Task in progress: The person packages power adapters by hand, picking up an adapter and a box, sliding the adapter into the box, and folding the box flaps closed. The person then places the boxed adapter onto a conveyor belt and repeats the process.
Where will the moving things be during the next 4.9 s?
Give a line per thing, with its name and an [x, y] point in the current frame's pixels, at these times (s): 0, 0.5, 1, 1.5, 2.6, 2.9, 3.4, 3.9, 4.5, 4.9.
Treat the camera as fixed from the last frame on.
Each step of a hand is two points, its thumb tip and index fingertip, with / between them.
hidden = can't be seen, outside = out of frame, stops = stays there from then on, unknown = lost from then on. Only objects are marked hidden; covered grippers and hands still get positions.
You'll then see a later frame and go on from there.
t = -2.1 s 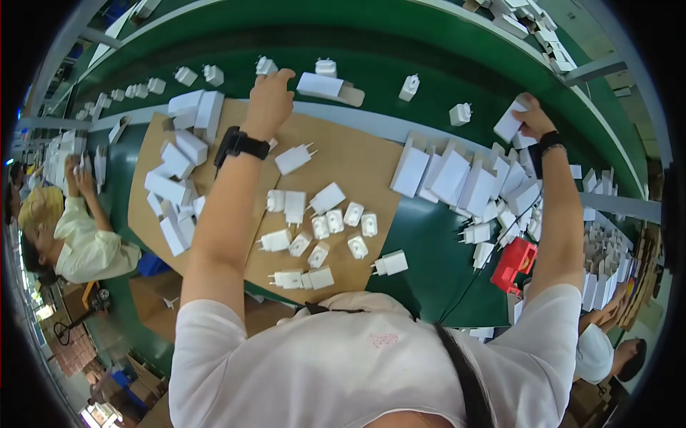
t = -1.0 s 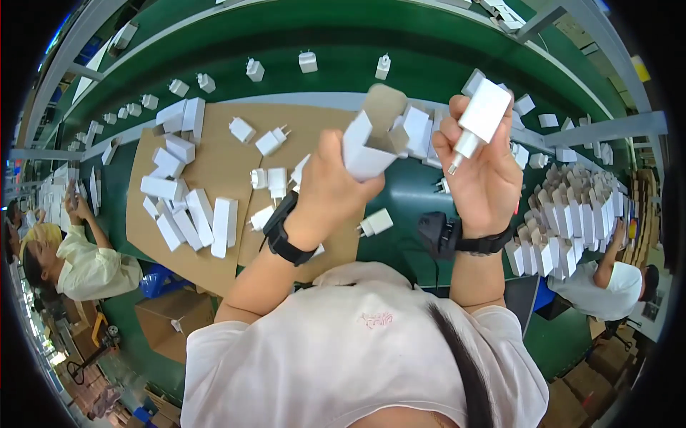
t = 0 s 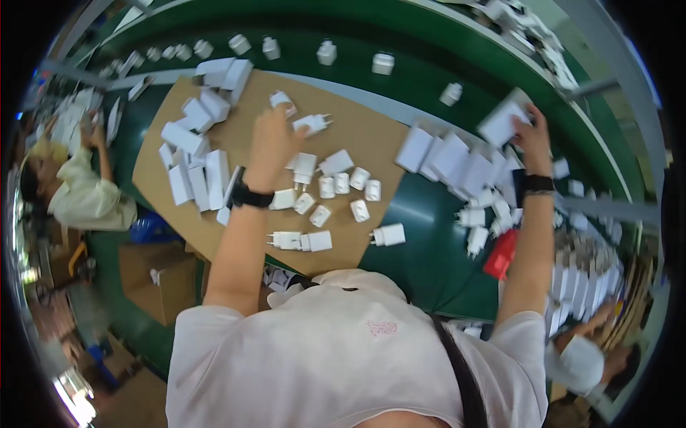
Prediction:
white cardboard box: [504, 120] [523, 134] stops
white cardboard box: [238, 80] [238, 80] [236, 66] [254, 58] [380, 241] [393, 218] [423, 191] [493, 100] [531, 129] [531, 129]
white cardboard box: [214, 67] [214, 67] [214, 67] [214, 67] [214, 67] [214, 67] [214, 67] [214, 67] [207, 66] [273, 60]
white power adapter: [451, 94] [451, 94] [496, 86] [495, 175] [421, 221] [424, 206] hidden hidden hidden hidden
white power adapter: [383, 63] [383, 63] [383, 63] [383, 63] [383, 63] [383, 63] [383, 63] [383, 63] [443, 69] [471, 37]
left hand: [311, 133]/[295, 106] [226, 95]/[218, 83] [243, 72]/[232, 66] [271, 64]/[237, 45] [343, 202]/[361, 195] [361, 188]/[377, 195] [379, 165]/[397, 178] [260, 95]/[249, 87] [234, 68]/[235, 66] [248, 73]/[247, 48]
right hand: [512, 119]/[524, 108] [472, 110]/[468, 86] [498, 89]/[495, 78] [505, 173]/[507, 155] [438, 229]/[447, 221] [437, 210]/[448, 210] [455, 199]/[471, 188] [501, 105]/[515, 90] [457, 107]/[461, 91] [483, 98]/[485, 89]

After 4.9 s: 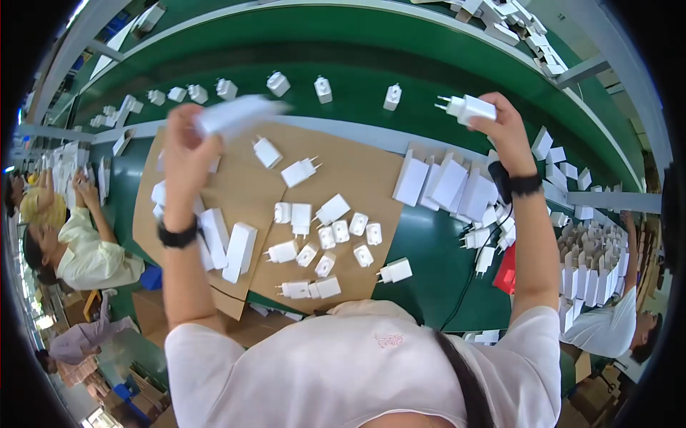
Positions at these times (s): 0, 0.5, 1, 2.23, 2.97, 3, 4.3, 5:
white cardboard box: [238, 114] [380, 243] [390, 258] [401, 282] [408, 305] [409, 306] [399, 308] [407, 321]
white power adapter: [472, 109] [474, 256] [449, 275] hidden hidden hidden hidden hidden
left hand: [214, 140]/[206, 111] [355, 276]/[343, 257] [399, 283]/[371, 240] [413, 308]/[390, 270] [417, 320]/[400, 296] [418, 320]/[401, 296] [409, 333]/[408, 309] [411, 342]/[413, 316]
right hand: [474, 119]/[475, 106] [471, 274]/[512, 236] [438, 300]/[477, 270] [431, 303]/[452, 266] [411, 321]/[441, 259] [412, 323]/[445, 261] [458, 326]/[477, 294] [450, 325]/[444, 311]

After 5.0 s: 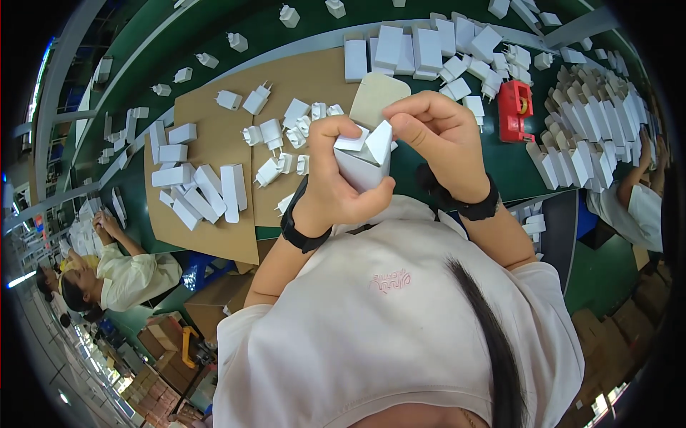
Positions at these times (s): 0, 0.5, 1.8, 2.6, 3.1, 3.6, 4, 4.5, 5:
white cardboard box: [364, 153] [370, 152] [379, 145] [378, 146] [387, 145] [384, 146] [377, 141] [385, 143] [397, 143]
left hand: [384, 181]/[353, 130] [383, 172]/[356, 129] [379, 162]/[357, 116] [388, 160]/[373, 115] [390, 166]/[389, 122] [391, 162]/[392, 121] [391, 153]/[388, 114] [389, 152]/[396, 114] [401, 154]/[410, 114]
right hand: [399, 122]/[386, 111] [390, 133]/[388, 124] [397, 145]/[379, 122] [392, 149]/[377, 122] [408, 143]/[391, 121] [411, 148]/[393, 126] [401, 154]/[390, 124] [407, 140]/[397, 126] [411, 138]/[409, 130]

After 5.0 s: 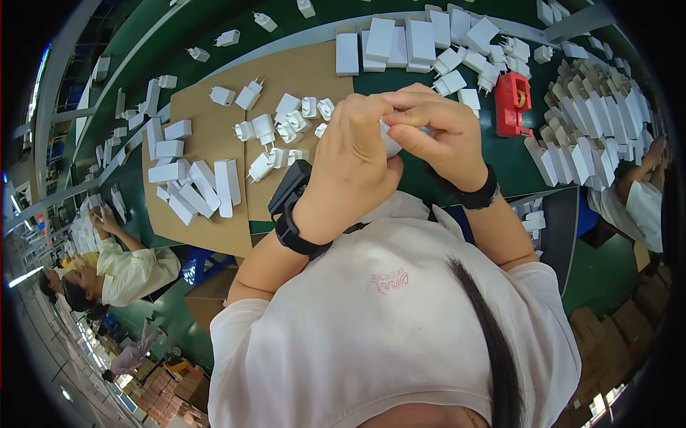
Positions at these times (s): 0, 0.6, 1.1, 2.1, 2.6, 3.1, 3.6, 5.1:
white cardboard box: [388, 138] [380, 130] [391, 120] [524, 2] [524, 2] [528, 11] [542, 4] [542, 4]
white power adapter: hidden hidden hidden [498, 1] outside [291, 73] [268, 88] [327, 72]
left hand: [385, 149]/[390, 109] [394, 144]/[377, 96] [400, 136]/[371, 75] [253, 73]/[241, 63] [439, 21]/outside [302, 96]/[276, 82] [283, 106]/[257, 97] [326, 6]/outside
right hand: [393, 133]/[391, 125] [388, 131]/[385, 105] [402, 111]/[397, 64] [496, 5]/outside [442, 16]/outside [533, 30]/[522, 13] [514, 14]/outside outside

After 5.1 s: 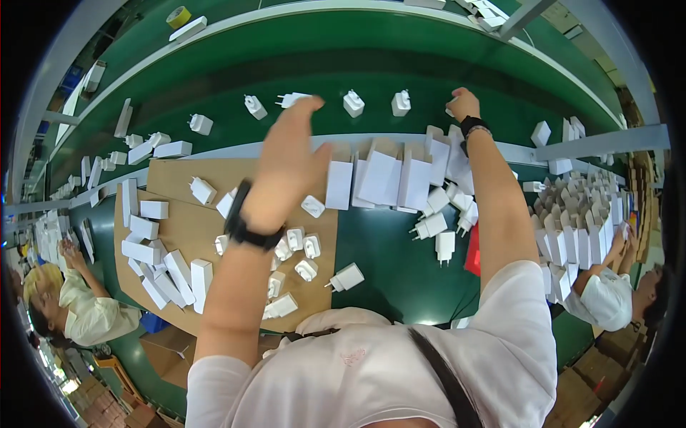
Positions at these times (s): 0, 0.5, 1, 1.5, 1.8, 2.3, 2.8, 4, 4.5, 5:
white cardboard box: [139, 251] [139, 251] [139, 251] [139, 251] [139, 251] [139, 251] [139, 251] [169, 257] [279, 261] [282, 294]
white power adapter: [453, 105] [411, 100] [438, 107] [311, 184] [314, 188] stops
white power adapter: [401, 103] [400, 99] [399, 107] [290, 188] [299, 185] stops
white power adapter: [353, 103] [366, 100] [304, 86] [271, 174] [270, 181] stops
white power adapter: [295, 101] [295, 101] [295, 101] [295, 101] [295, 101] [295, 101] [295, 101] [574, 193] [381, 255] [355, 267]
left hand: [323, 145]/[313, 102] [368, 107]/[364, 93] [311, 100]/[311, 71] [270, 181]/[270, 158] [155, 316]/[106, 225] unknown
right hand: [445, 101]/[453, 84] [411, 112]/[402, 89] [413, 121]/[419, 100] [306, 193]/[297, 168] [364, 248]/[355, 207] unknown

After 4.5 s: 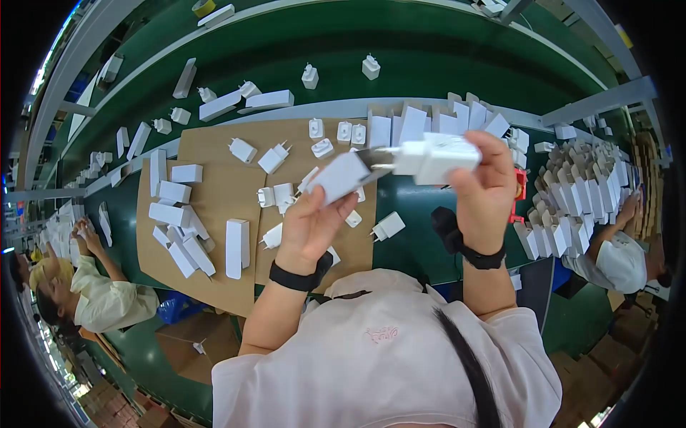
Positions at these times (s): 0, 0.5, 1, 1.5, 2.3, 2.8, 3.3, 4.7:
white cardboard box: [341, 177] [344, 207] [338, 197] [462, 51] [463, 80] stops
white cardboard box: [187, 173] [187, 173] [187, 173] [190, 171] [196, 167] [290, 120] [355, 166] [456, 66]
white cardboard box: [269, 101] [269, 101] [269, 101] [269, 101] [269, 101] [269, 101] [269, 101] [357, 92]
white power adapter: [439, 158] [415, 190] hidden hidden hidden hidden hidden hidden
white power adapter: [371, 67] [371, 67] [371, 67] [371, 67] [421, 57] [395, 101] [421, 170] hidden
white power adapter: [310, 76] [310, 76] [310, 76] [310, 76] [310, 76] [310, 76] [310, 76] [409, 51]
left hand: [313, 184]/[325, 160] [346, 228]/[313, 202] [355, 218]/[309, 202] [254, 161]/[217, 140] [194, 175]/[190, 157] [261, 139]/[281, 127] [312, 169]/[326, 158] [353, 97]/[360, 66]
right hand: [460, 172]/[471, 131] [428, 193]/[442, 166] [390, 208]/[403, 154] [463, 63]/[479, 46] [433, 63]/[434, 55] [399, 126]/[394, 93] [431, 179]/[419, 146] [400, 63]/[401, 53]

